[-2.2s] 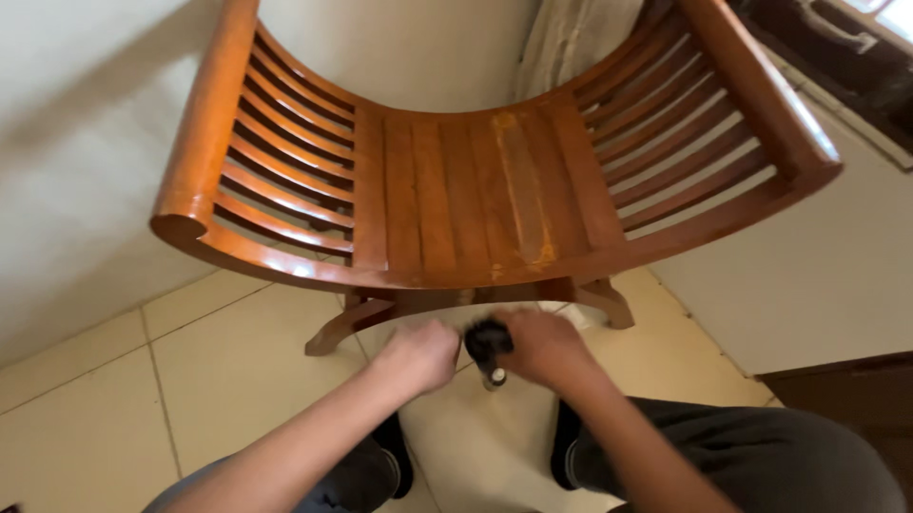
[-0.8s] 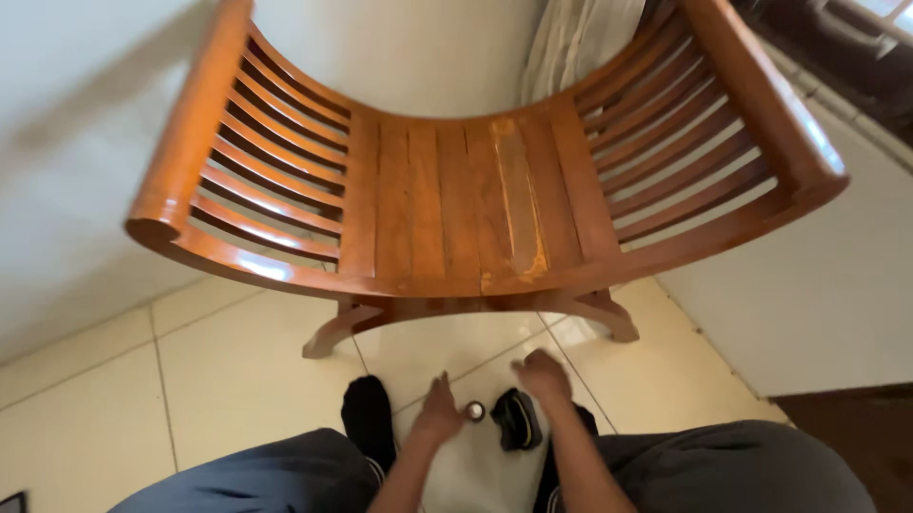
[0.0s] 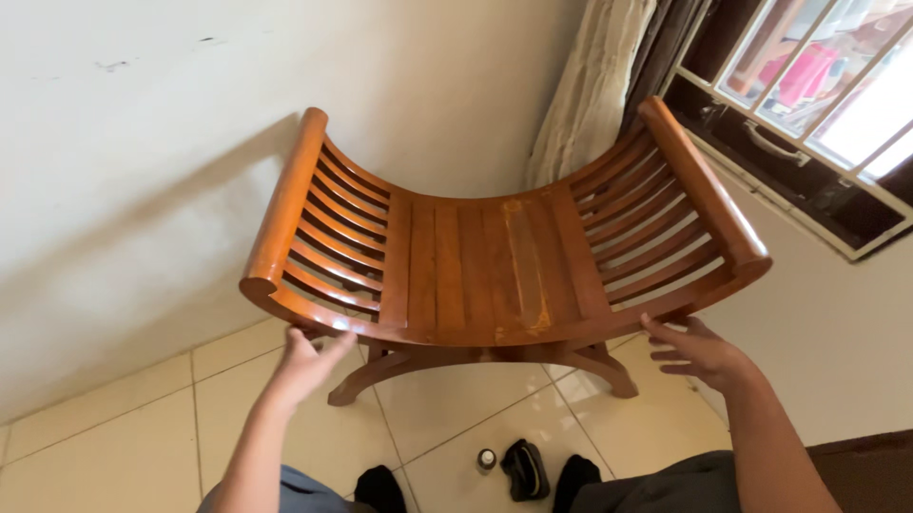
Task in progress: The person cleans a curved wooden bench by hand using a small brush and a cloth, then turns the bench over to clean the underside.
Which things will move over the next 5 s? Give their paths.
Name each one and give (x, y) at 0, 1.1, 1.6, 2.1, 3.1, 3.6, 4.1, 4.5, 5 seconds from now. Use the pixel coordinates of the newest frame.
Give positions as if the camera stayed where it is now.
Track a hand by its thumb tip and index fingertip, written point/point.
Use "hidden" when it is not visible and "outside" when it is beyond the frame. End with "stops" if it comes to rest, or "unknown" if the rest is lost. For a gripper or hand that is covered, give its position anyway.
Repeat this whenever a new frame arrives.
curved wooden bench: (482, 282) (475, 285) (480, 307) (488, 321) (493, 309) (494, 309) (495, 317) (494, 312) (494, 309)
left hand: (345, 329)/(340, 335) (323, 301)/(321, 300) (279, 263)/(289, 266) (279, 219)/(294, 232) (315, 188)/(315, 209) (339, 220)/(342, 226) (362, 233)/(360, 235) (369, 234)/(365, 230) (374, 237)/(368, 233)
right hand: (647, 316)/(664, 319) (644, 290)/(649, 289) (686, 261)/(687, 267) (699, 246)/(700, 244) (677, 205)/(666, 212) (635, 221)/(631, 229) (627, 236)/(626, 250) (615, 233)/(622, 251) (608, 225)/(613, 244)

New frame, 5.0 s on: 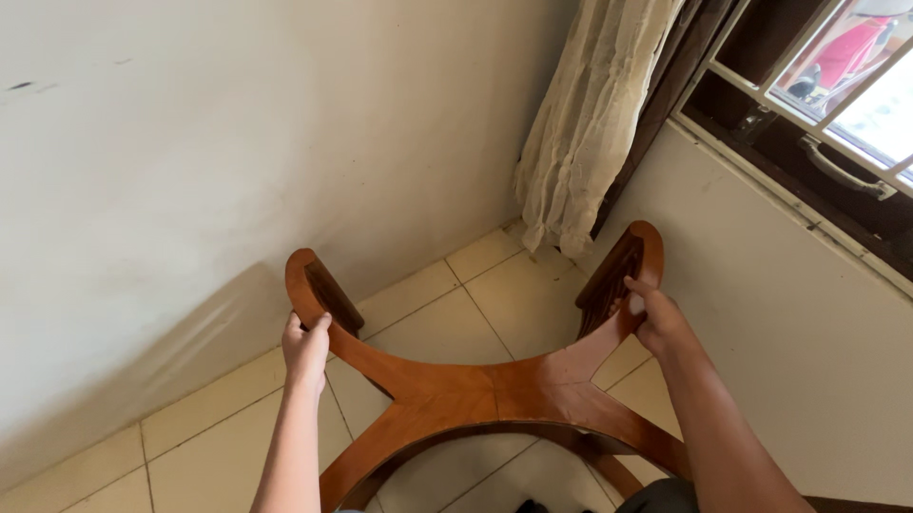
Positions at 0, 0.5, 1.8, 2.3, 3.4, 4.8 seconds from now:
curved wooden bench: (494, 393) (490, 397) (488, 383) (486, 373) (496, 367) (512, 380)
left hand: (326, 314)/(318, 304) (333, 320)/(297, 309) (458, 413)/(460, 337) (461, 401)/(461, 327) (468, 396)/(469, 322) outside
right hand: (627, 274)/(629, 285) (626, 285)/(648, 286) (516, 407)/(503, 335) (519, 396)/(497, 326) (518, 397)/(500, 318) outside/(528, 485)

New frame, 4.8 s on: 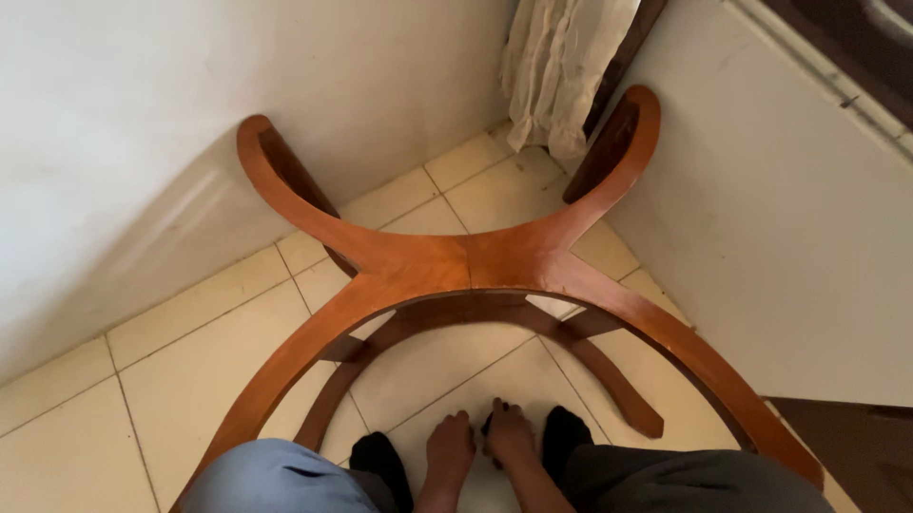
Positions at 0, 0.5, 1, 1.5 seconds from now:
black cloth: (492, 425) (489, 396) (510, 433) (510, 433)
small dark spray bottle with white cap: hidden (458, 403) (465, 378) (477, 359)
left hand: (468, 440)/(463, 427) (469, 410)/(456, 394) (484, 391)/(468, 363) (486, 332)/(477, 307)
right hand: (487, 453)/(500, 403) (493, 414)/(490, 389) (486, 391)/(484, 361) (482, 346)/(484, 278)

